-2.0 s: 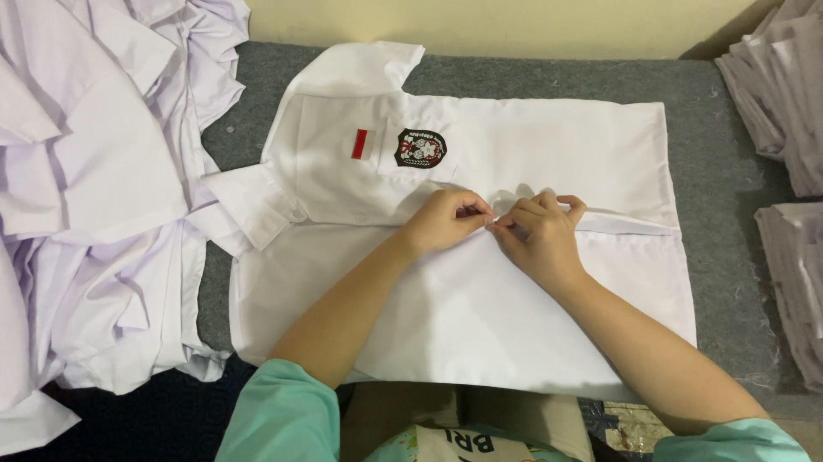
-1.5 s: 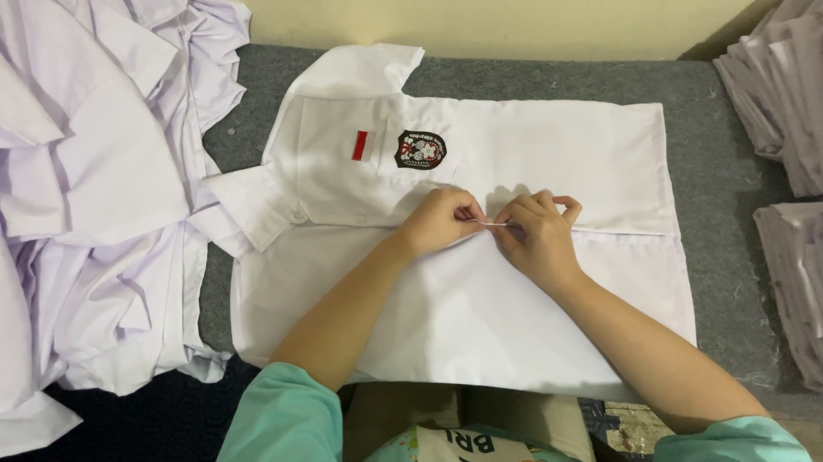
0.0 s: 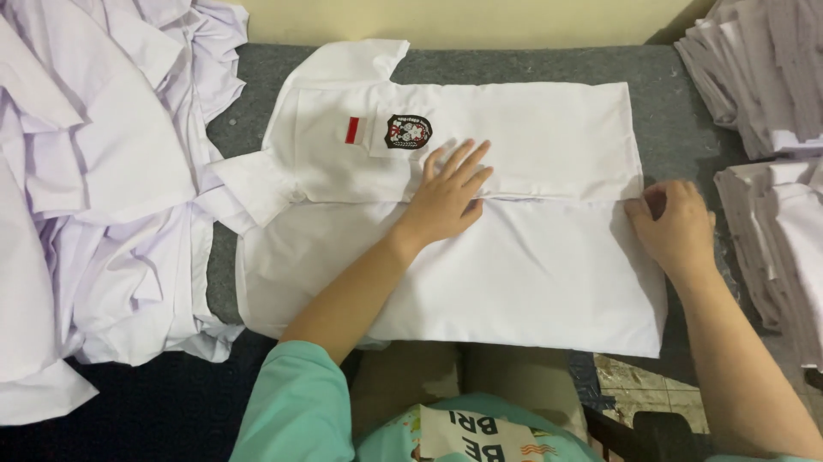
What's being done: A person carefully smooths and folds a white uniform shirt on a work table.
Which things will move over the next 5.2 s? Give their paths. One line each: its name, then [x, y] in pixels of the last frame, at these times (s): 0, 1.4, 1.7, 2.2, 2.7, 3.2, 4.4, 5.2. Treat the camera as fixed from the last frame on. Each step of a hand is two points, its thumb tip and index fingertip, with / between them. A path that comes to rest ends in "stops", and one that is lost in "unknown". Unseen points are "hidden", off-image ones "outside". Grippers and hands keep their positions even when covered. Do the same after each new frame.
left hand: [481, 198]/[490, 172] [571, 191]/[571, 189] [579, 197]/[579, 193] [525, 196]/[527, 192] [529, 188]/[527, 187] [529, 188]/[533, 183] [533, 192]/[536, 186] [529, 203]/[529, 196]
right hand: [633, 203]/[650, 202] [636, 197]/[647, 193] [631, 198]/[649, 189] [552, 222]/[550, 214] [535, 206]/[539, 198] [537, 207]/[539, 200] [541, 202]/[544, 196] [543, 203]/[546, 201]

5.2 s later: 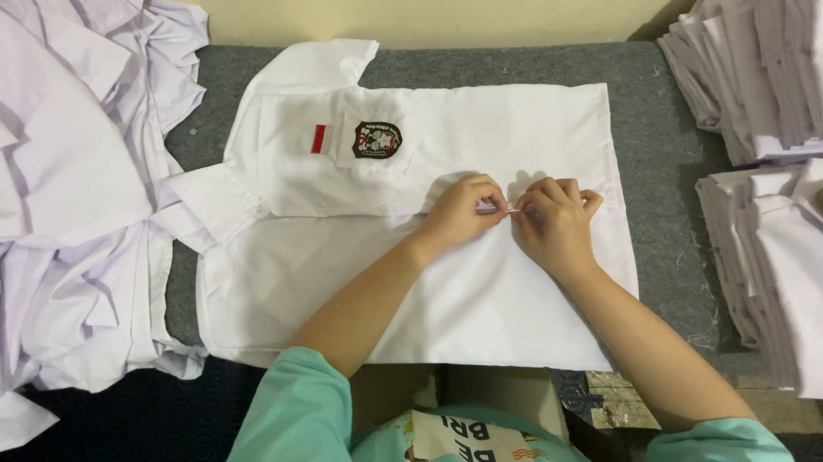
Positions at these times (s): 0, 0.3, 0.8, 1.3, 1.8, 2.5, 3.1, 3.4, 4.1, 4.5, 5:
left hand: [504, 217]/[504, 210] [506, 217]/[504, 216] [507, 212]/[504, 207] [504, 215]/[510, 214] [536, 209]/[548, 202] [590, 236]/[597, 217] [443, 195]/[435, 166] [301, 104]/[269, 94] [250, 80]/[247, 93] [296, 79]/[276, 76] [294, 148]/[269, 124]
right hand: [519, 216]/[521, 214] [520, 214]/[518, 212] [523, 205]/[519, 210] [596, 214]/[624, 194] [605, 214]/[624, 216] [628, 196]/[622, 203] [617, 194]/[631, 186] [603, 103]/[627, 110] [612, 89]/[617, 92] [564, 75]/[603, 57] [568, 131]/[587, 106]

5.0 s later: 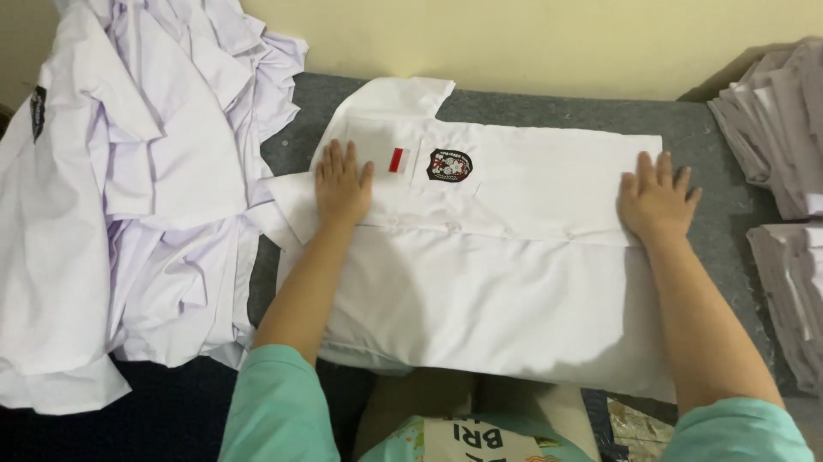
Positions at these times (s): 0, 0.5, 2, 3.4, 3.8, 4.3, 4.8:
white uniform shirt with badge and flag patch: [478, 237] [481, 237] [468, 298] [508, 289] [508, 293] [509, 307] [507, 294]
left hand: [370, 164]/[349, 142] [309, 266]/[259, 235] [335, 337]/[349, 333] [372, 203]/[367, 201] [391, 326]/[387, 315] [390, 252]/[373, 255] [358, 171]/[335, 185]
right hand: [629, 172]/[646, 152] [655, 230]/[699, 213] [638, 266]/[655, 282] [731, 233]/[777, 227] [648, 321]/[660, 331] [671, 244]/[677, 233] [680, 203]/[715, 231]

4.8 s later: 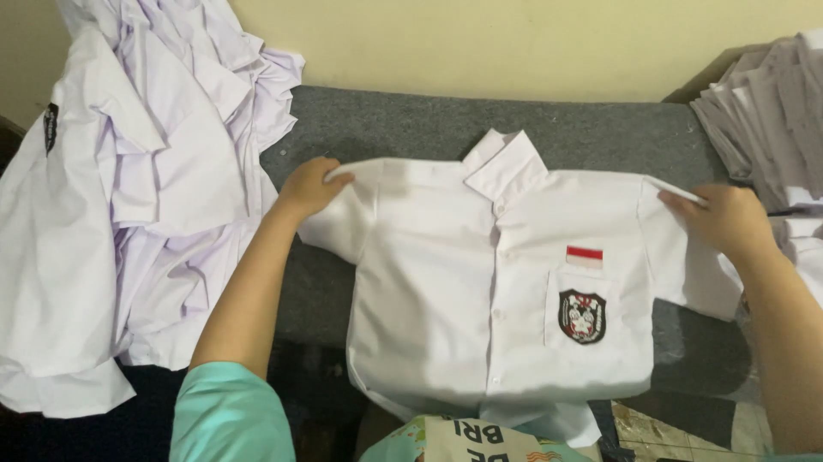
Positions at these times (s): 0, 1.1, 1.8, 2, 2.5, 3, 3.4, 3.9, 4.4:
left hand: [353, 174]/[331, 187] [310, 214]/[291, 208] [313, 242]/[283, 196] [302, 231]/[278, 198] [326, 220]/[304, 185] [412, 194]/[398, 169] [328, 179]/[296, 164] [469, 151]/[468, 131] [473, 135]/[472, 140]
right hand: [665, 196]/[701, 223] [716, 268]/[741, 268] [728, 274]/[735, 279] [714, 282]/[732, 276] [719, 254]/[739, 242] [585, 197]/[597, 180] [669, 193]/[702, 190] [475, 163]/[470, 143] [520, 175]/[533, 174]

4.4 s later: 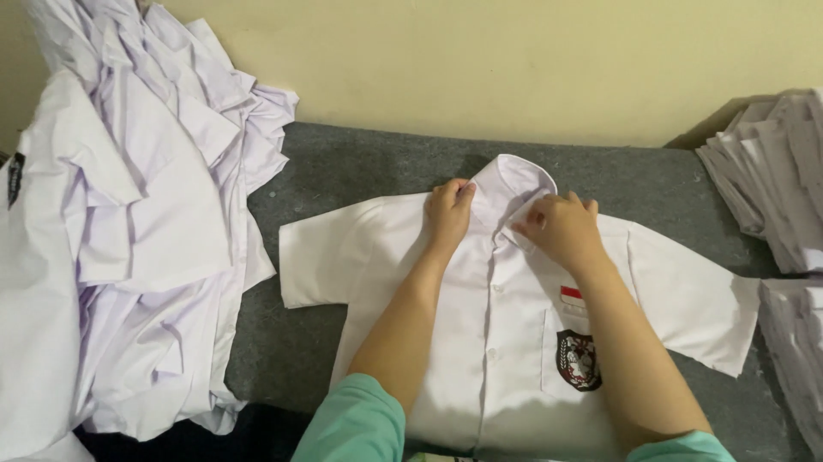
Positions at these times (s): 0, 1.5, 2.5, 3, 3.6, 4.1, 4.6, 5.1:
left hand: [471, 184]/[470, 188] [465, 185]/[464, 194] [502, 191]/[486, 194] [487, 194]/[478, 184] [494, 198]/[486, 192] [486, 200]/[466, 183] [486, 204]/[481, 184] [482, 206]/[478, 187]
right hand: [520, 228]/[534, 227] [496, 231]/[493, 239] [525, 196]/[530, 209] [521, 209]/[524, 202] [511, 206]/[529, 191] [531, 206]/[538, 182] [506, 227]/[506, 214] [509, 230]/[511, 215]

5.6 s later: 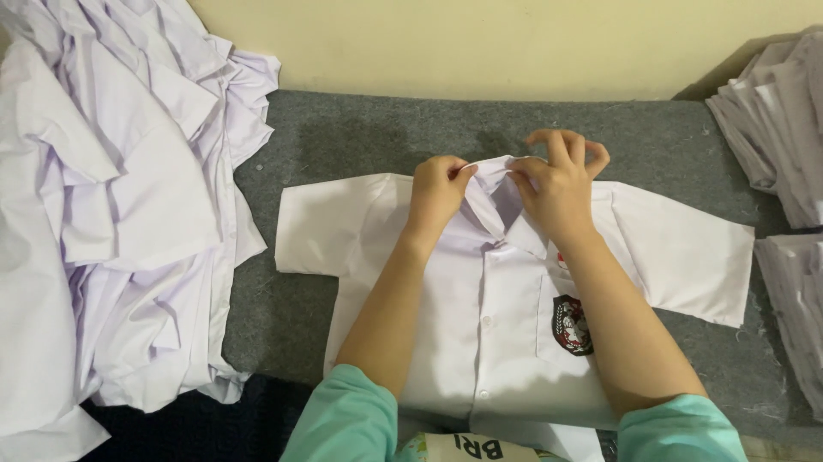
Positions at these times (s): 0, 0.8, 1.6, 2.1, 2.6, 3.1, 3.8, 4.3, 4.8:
left hand: [475, 171]/[471, 170] [462, 163]/[460, 173] [460, 146]/[463, 142] [487, 175]/[475, 151] [448, 202]/[471, 160] [476, 177]/[484, 171] [505, 156]/[505, 170] [483, 164]/[489, 173] [477, 156]/[485, 168]
right hand: [518, 172]/[520, 171] [480, 187]/[501, 187] [475, 215]/[489, 204] [479, 190]/[488, 198] [531, 177]/[528, 171] [523, 178]/[523, 173] [524, 190]/[520, 193] [531, 195]/[521, 174] [509, 179]/[517, 201]

